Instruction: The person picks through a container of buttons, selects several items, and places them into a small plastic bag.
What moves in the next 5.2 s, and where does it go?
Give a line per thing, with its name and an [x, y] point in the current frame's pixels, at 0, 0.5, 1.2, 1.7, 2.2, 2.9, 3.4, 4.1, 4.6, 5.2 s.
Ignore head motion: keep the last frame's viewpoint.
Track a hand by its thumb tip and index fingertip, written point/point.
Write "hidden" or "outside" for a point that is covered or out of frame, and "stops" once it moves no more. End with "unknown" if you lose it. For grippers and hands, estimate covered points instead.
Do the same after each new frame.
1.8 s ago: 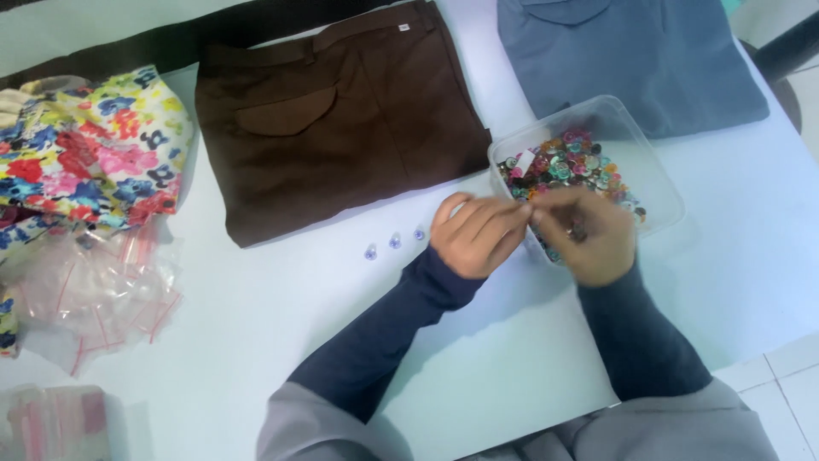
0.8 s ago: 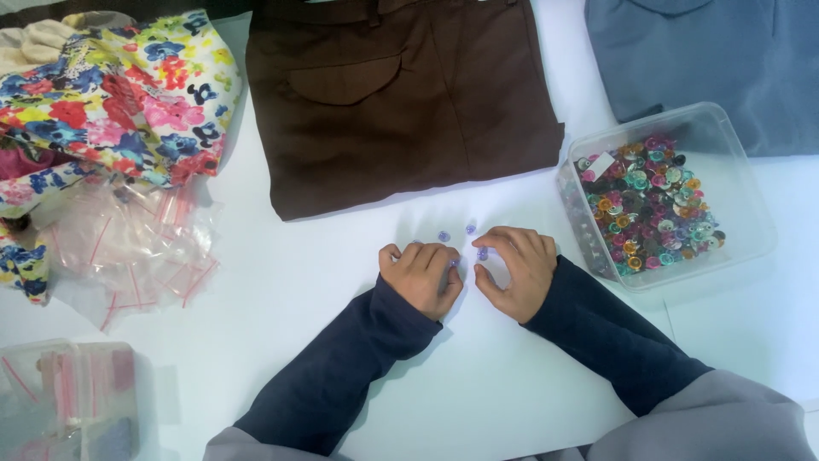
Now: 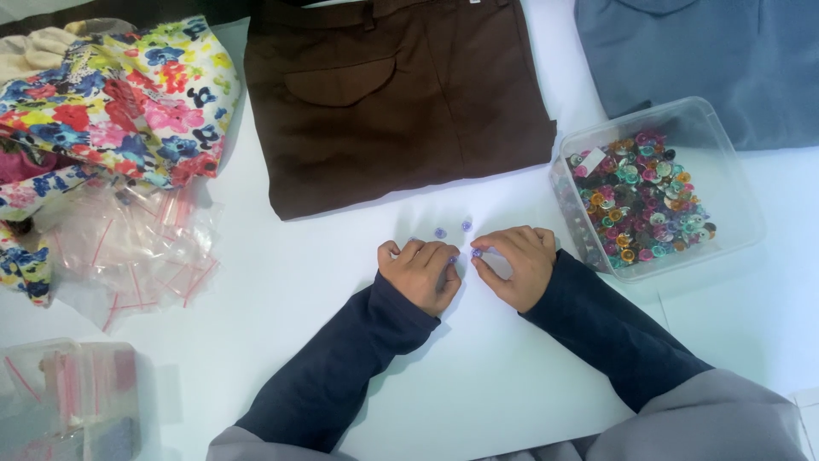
translucent purple button: hidden hidden hidden hidden hidden [653, 180] [642, 180] [519, 285] [425, 264] [421, 264]
left hand: [450, 264]/[457, 252] [444, 263]/[444, 240] [620, 235]/[616, 215] [593, 200]/[590, 209] [608, 194]/[633, 157] [611, 197]/[637, 162] [636, 184]/[643, 175] [517, 291]/[522, 293] [421, 265]/[423, 264] [423, 266]/[423, 259]
right hand: [474, 257]/[473, 245] [494, 272]/[497, 258] [619, 208]/[627, 197] [598, 248]/[623, 196] [655, 181]/[655, 168] [665, 184]/[659, 172] [645, 183]/[651, 171] [508, 291]/[514, 291] [455, 264]/[456, 240] [447, 264]/[446, 258]

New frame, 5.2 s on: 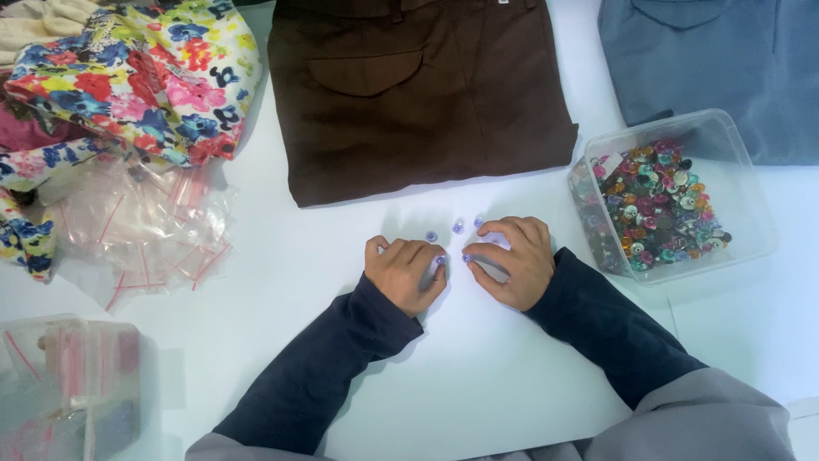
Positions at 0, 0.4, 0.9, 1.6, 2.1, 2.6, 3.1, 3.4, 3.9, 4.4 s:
left hand: [443, 262]/[443, 255] [444, 265]/[442, 251] [429, 251]/[418, 226] [430, 235]/[431, 230] [423, 236]/[427, 229] [445, 247]/[444, 235] [630, 222]/[638, 196] [604, 209]/[607, 200] [624, 192]/[628, 186] [618, 193]/[644, 171]
right hand: [467, 261]/[466, 255] [475, 261]/[467, 248] [499, 254]/[489, 246] [489, 239]/[472, 229] [490, 245]/[478, 227] [552, 286]/[548, 275] [618, 229]/[634, 190] [636, 222]/[641, 196] [682, 183]/[677, 174] [657, 190]/[656, 182]

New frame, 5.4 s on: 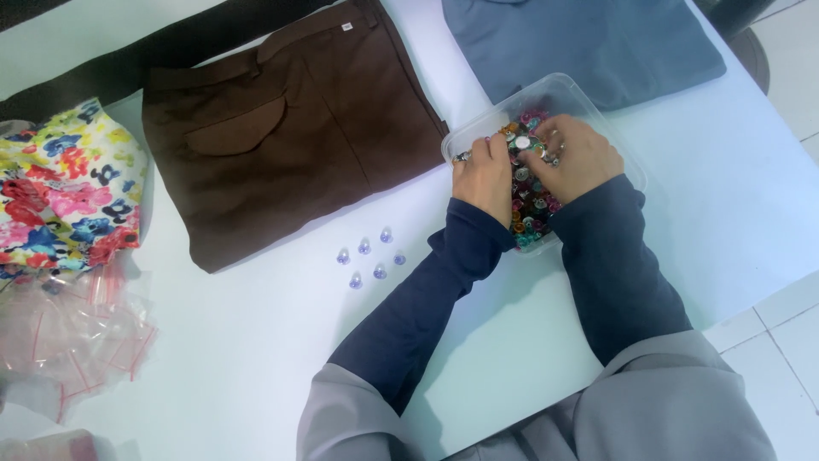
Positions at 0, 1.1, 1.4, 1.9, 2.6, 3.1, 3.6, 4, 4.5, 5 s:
translucent purple button: [399, 259] [399, 259] [399, 259] [403, 251] [408, 241] [408, 229] stops
translucent purple button: hidden hidden [520, 148] [404, 279] [329, 268] [328, 268] [323, 270] [321, 272] stops
left hand: [493, 162]/[499, 148] [515, 172]/[512, 151] [515, 166]/[518, 153] [401, 281]/[398, 283] [330, 278]/[324, 269] [329, 277]/[323, 267] [323, 275]/[321, 266] [323, 277]/[321, 269] [325, 279]/[319, 267] [341, 264]/[333, 257]
right hand: [530, 151]/[537, 137] [520, 151]/[523, 151] [523, 151]/[529, 148] [409, 281]/[402, 277] [403, 249]/[402, 238] [402, 232]/[402, 225] [401, 232]/[400, 225] [403, 230]/[401, 222] [398, 236]/[395, 220] [379, 245]/[379, 235]

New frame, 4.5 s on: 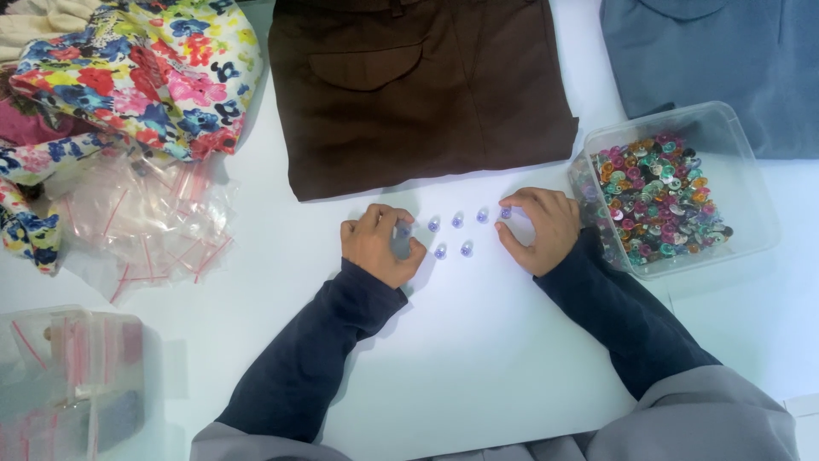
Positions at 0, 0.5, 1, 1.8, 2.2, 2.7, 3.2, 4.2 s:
left hand: [411, 241]/[409, 228] [433, 231]/[426, 221] [432, 235]/[424, 214] [437, 262]/[425, 251] [439, 261]/[428, 253] [429, 276]/[420, 255] [270, 295]/[239, 283] [195, 271]/[176, 254]
right hand: [494, 220]/[499, 204] [476, 223]/[481, 213] [472, 225]/[473, 208] [463, 244]/[467, 231] [455, 251]/[460, 245] [455, 271]/[450, 252] [318, 339]/[302, 329] [200, 246]/[186, 249]

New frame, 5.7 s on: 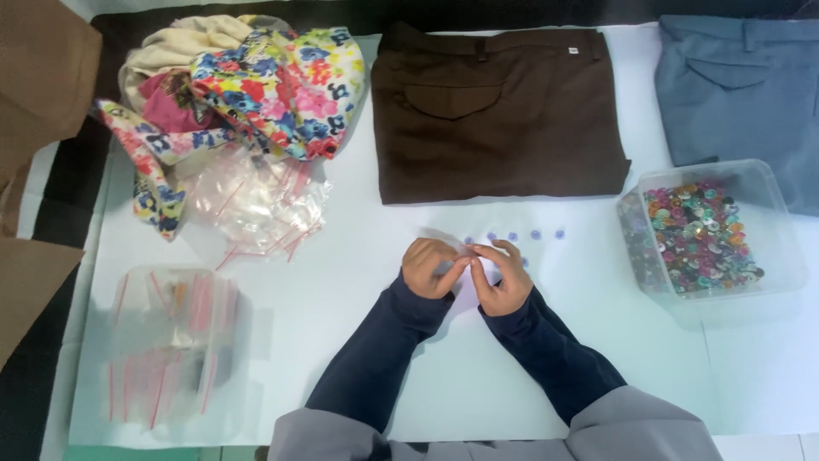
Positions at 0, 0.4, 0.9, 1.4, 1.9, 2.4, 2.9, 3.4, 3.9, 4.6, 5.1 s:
translucent purple button: [491, 237] [491, 237] [491, 237] [491, 237] [491, 237] [491, 237] [491, 237] [500, 244] [483, 267] hidden hidden
small clear zip bag with red seal: [461, 252] [451, 248] [451, 245] [451, 251] [447, 242] [460, 253] [415, 232] [442, 261] [457, 284] [446, 252] [457, 254]
left hand: [470, 253]/[459, 260] [464, 252]/[454, 261] [464, 259]/[458, 257] [469, 249]/[459, 222] [464, 246]/[437, 212] [477, 265]/[463, 230] [411, 240]/[395, 203] [440, 254]/[458, 225] [465, 285]/[486, 265] [472, 261]/[441, 221] [477, 262]/[459, 224]
right hand: [477, 251]/[476, 246] [462, 259]/[465, 252] [482, 241]/[480, 242] [470, 245]/[474, 243] [472, 249]/[468, 242] [475, 252]/[480, 247] [493, 236]/[500, 221] [498, 243]/[504, 237] [484, 267]/[483, 262] [504, 265]/[493, 257] [486, 260]/[484, 256]

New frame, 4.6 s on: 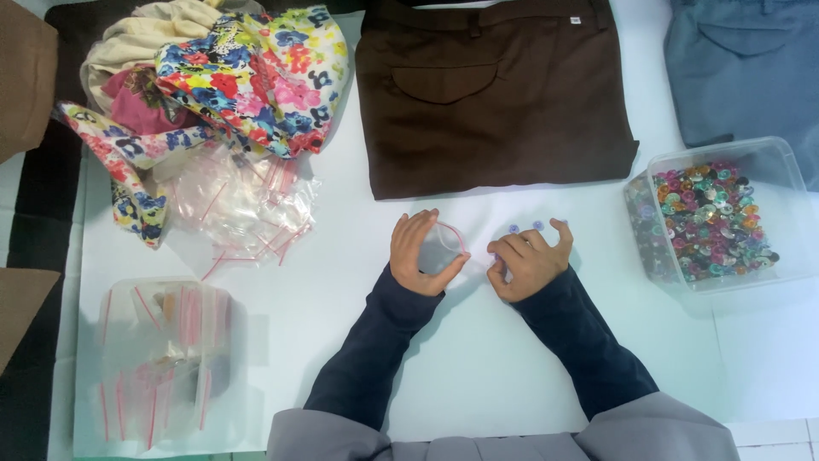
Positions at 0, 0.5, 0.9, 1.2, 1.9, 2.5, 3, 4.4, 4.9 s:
translucent purple button: [513, 229] [513, 229] [513, 229] [513, 229] [513, 229] [514, 242] [515, 254] hidden hidden
small clear zip bag with red seal: [442, 247] [453, 248] [464, 254] [446, 244] [463, 253] [452, 247] [472, 259] [523, 242] [498, 231]
left hand: [470, 256]/[435, 215] [475, 255]/[455, 217] [481, 264]/[472, 228] [473, 259]/[444, 216] [480, 258]/[471, 230] [472, 249]/[446, 218] [489, 265]/[477, 232] [544, 248]/[529, 213] [524, 234]/[488, 202]
right hand: [504, 257]/[492, 248] [485, 252]/[483, 248] [487, 254]/[486, 249] [505, 241]/[508, 230] [517, 246]/[520, 246] [502, 245]/[497, 230] [515, 255]/[520, 248] [542, 231]/[546, 227] [593, 224]/[609, 202]

